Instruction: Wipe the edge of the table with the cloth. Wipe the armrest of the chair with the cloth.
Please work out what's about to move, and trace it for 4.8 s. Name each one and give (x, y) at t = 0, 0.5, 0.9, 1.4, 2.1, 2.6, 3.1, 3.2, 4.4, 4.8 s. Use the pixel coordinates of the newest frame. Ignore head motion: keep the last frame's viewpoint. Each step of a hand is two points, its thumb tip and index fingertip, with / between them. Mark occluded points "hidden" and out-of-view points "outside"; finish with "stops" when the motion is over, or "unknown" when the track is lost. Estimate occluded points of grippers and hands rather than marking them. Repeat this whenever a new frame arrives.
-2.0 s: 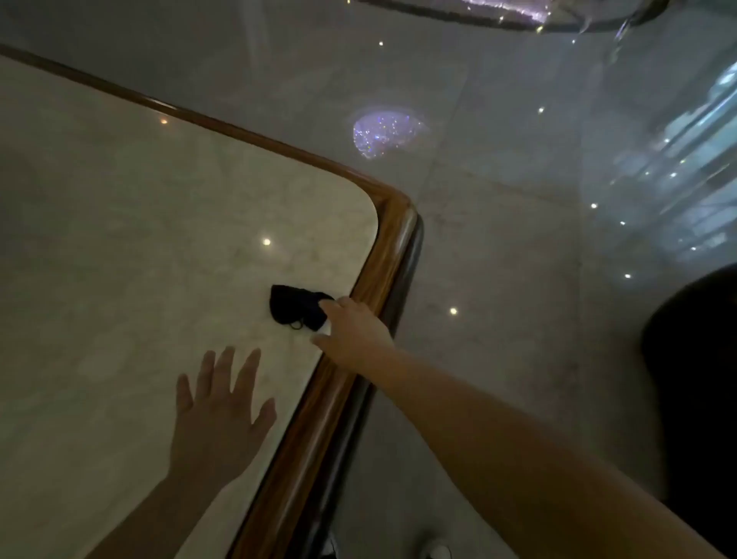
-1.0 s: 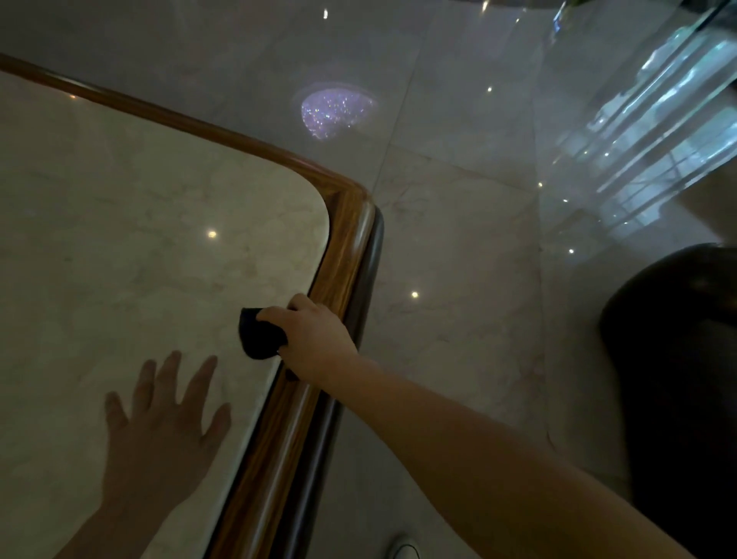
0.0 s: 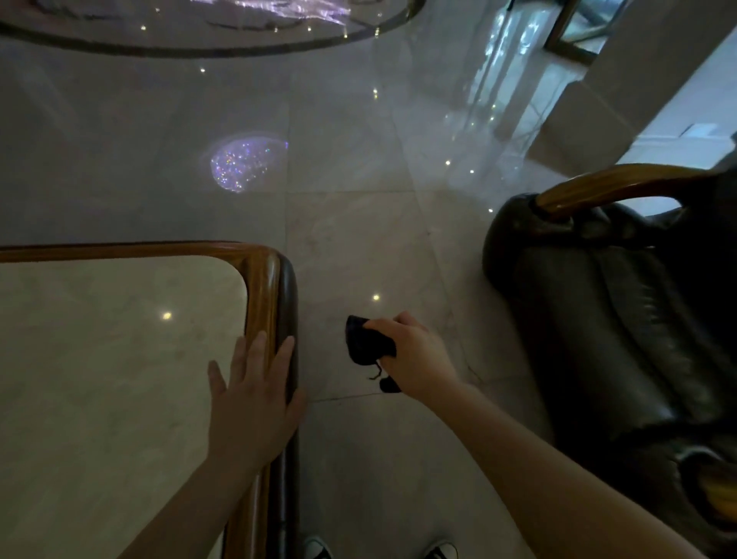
small black cloth: (370, 345) (570, 349) (705, 384) outside outside outside outside outside outside outside
left hand: (303, 382)/(283, 347) (504, 368)/(477, 327) (642, 377)/(607, 328) (718, 382)/(710, 340) outside outside outside outside outside outside
right hand: (385, 353)/(366, 323) (574, 362)/(556, 322) (698, 400)/(688, 355) outside outside outside outside outside outside outside

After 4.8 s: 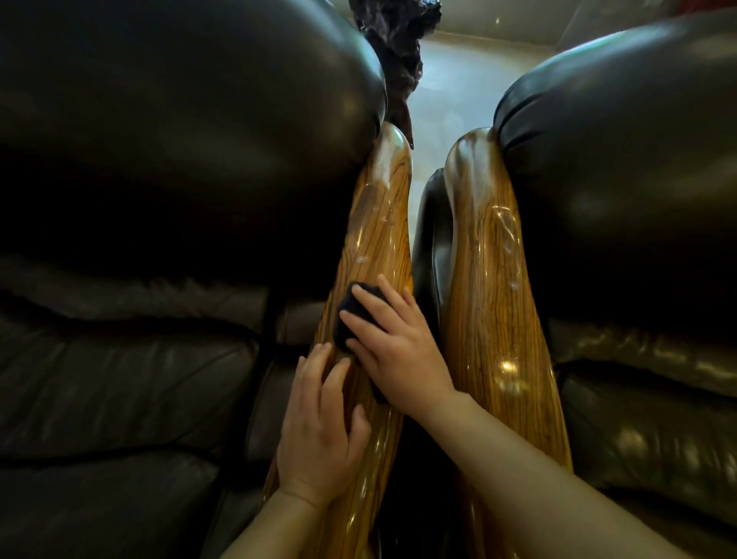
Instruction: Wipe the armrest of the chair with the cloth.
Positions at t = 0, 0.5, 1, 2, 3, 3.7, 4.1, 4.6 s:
small black cloth: (359, 316) (371, 320) (515, 332) (505, 282) (509, 226) (485, 219) (483, 257) (474, 176)
left hand: (355, 404)/(345, 360) (355, 403)/(351, 357) (386, 373)/(371, 320) (388, 341)/(383, 303) stops
right hand: (354, 338)/(346, 311) (362, 322)/(362, 307) (503, 353)/(516, 319) (487, 295)/(499, 270) (492, 234)/(508, 215) (478, 213)/(473, 205) (465, 297)/(453, 264) (467, 185)/(467, 157)

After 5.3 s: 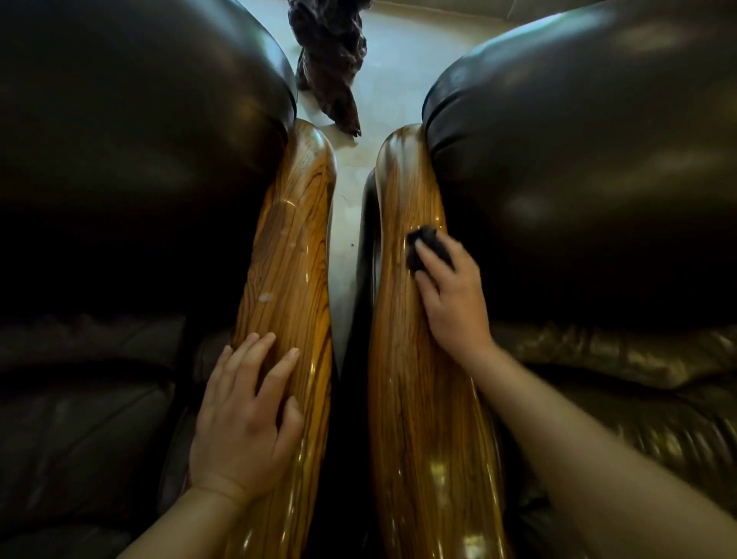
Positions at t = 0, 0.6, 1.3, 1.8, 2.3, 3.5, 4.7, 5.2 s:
small black cloth: (426, 249) (414, 451) (409, 544) (379, 284) (271, 316) (311, 287) (293, 243) (285, 217)
left hand: (291, 396)/(292, 350) (293, 397)/(289, 350) (289, 397)/(282, 349) (257, 428)/(254, 375) (258, 430)/(256, 378) (265, 435)/(269, 382) (290, 332)/(278, 295) (285, 332)/(275, 305)
right hand: (421, 271)/(420, 240) (413, 489)/(396, 464) outside (373, 297)/(369, 278) (269, 340)/(265, 310) (294, 302)/(316, 260) (295, 260)/(281, 240) (277, 190)/(265, 167)

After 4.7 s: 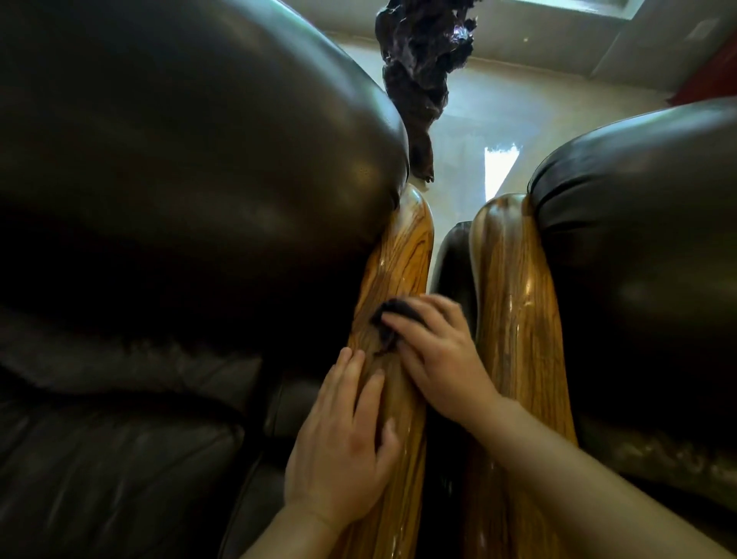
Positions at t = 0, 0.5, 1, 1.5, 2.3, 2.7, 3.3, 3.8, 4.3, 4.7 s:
small black cloth: (398, 319) (399, 296) (394, 301) (409, 229) (371, 353) (336, 483) (323, 514) outside outside outside
left hand: (389, 421)/(377, 374) (385, 421)/(373, 385) (381, 423)/(372, 391) (384, 422)/(375, 395) outside/(361, 557) outside outside outside outside unknown
right hand: (399, 339)/(385, 314) (396, 268)/(386, 243) (381, 321)/(393, 278) (389, 244)/(406, 216) (359, 385)/(359, 339) (334, 543)/(320, 476) outside/(315, 505) outside outside outside

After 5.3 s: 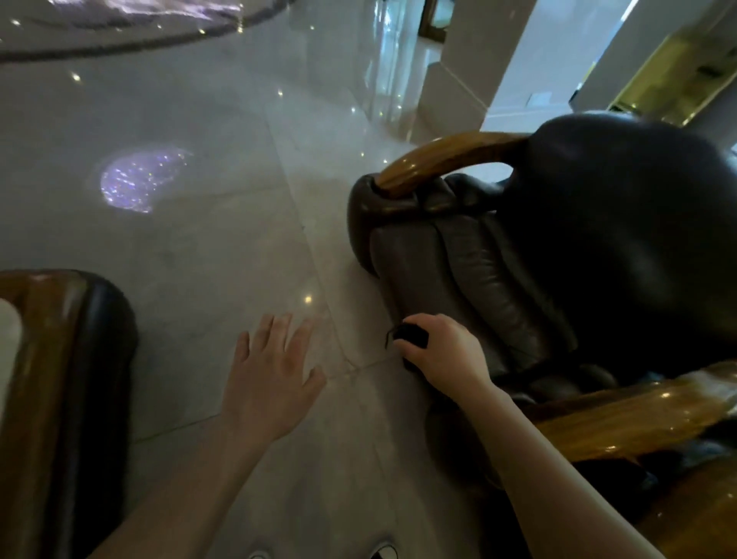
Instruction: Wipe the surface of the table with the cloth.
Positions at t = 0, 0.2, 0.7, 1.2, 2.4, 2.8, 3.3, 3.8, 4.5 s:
small black cloth: (411, 340) (355, 339) (210, 343) (159, 304) outside outside outside outside outside
left hand: (318, 366)/(304, 320) (252, 373)/(239, 320) (88, 418)/(78, 356) (67, 371)/(25, 339) outside outside outside outside outside
right hand: (396, 337)/(403, 316) (336, 336)/(344, 315) (186, 344)/(201, 323) (136, 310)/(142, 301) outside outside outside outside outside

